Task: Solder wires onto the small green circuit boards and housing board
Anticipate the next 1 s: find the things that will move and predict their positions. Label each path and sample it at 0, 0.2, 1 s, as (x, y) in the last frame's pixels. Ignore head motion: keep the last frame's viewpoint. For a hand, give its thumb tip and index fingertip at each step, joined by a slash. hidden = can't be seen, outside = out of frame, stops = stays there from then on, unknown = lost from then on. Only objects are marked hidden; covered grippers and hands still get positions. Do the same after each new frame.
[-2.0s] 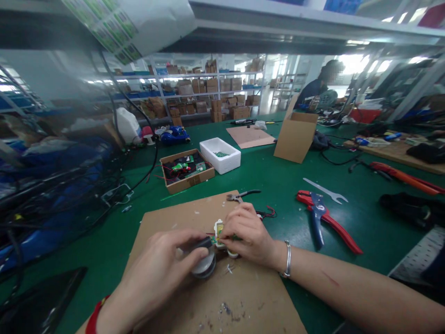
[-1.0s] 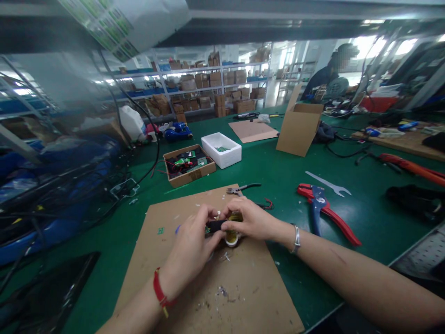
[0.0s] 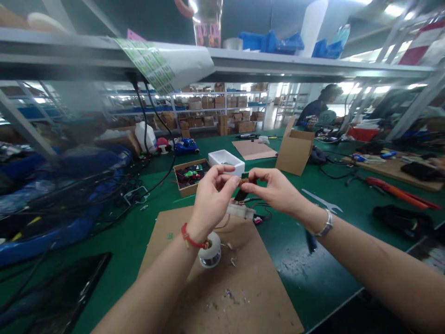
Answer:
white housing with yellow-green board and wired battery: (241, 212) (242, 175) (123, 190)
small green circuit board: (244, 181) (243, 127) (116, 108)
left hand: (241, 179)/(234, 169) (251, 175)/(250, 165) (146, 184)/(126, 148)
right hand: (240, 185)/(248, 190) (237, 144)/(244, 147) (115, 133)/(134, 143)

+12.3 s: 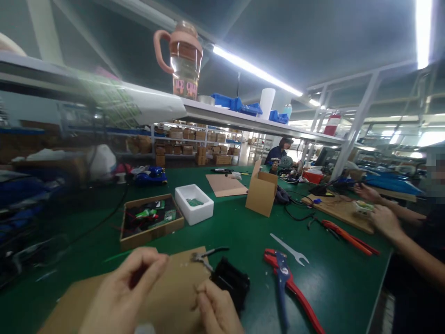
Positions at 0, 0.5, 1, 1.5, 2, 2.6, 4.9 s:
left hand: (167, 262)/(164, 272) (187, 292)/(194, 290) (188, 289)/(192, 303) (184, 293)/(190, 290) (170, 274)/(170, 282) (187, 288)/(182, 305) outside
right hand: (199, 291)/(190, 308) (196, 295)/(188, 311) (194, 299)/(193, 305) (199, 290)/(200, 298) (199, 293)/(199, 304) (185, 320)/(187, 301) outside

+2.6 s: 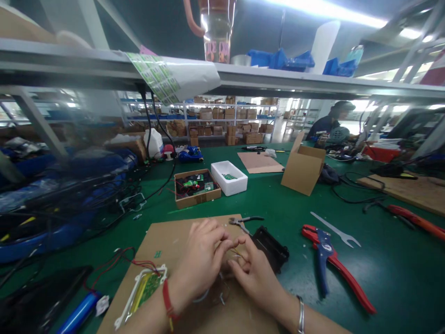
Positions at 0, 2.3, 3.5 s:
left hand: (231, 239)/(228, 249) (177, 293)/(186, 292) (179, 296)/(194, 291)
right hand: (231, 260)/(231, 249) (212, 273)/(209, 282) (209, 275)/(205, 281)

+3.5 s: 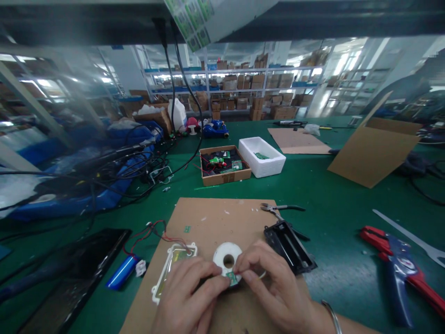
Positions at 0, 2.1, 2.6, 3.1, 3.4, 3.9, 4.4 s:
blue-handled soldering iron: hidden outside (169, 292) (193, 269) (202, 260) (205, 263) (210, 266)
left hand: (211, 285)/(229, 284) outside (189, 312)/(180, 298) unknown
right hand: (246, 271)/(241, 278) (245, 282)/(239, 279) (244, 273)/(242, 282) (248, 271)/(243, 276) (248, 273)/(243, 278) (245, 267)/(240, 271) (245, 275)/(240, 278)

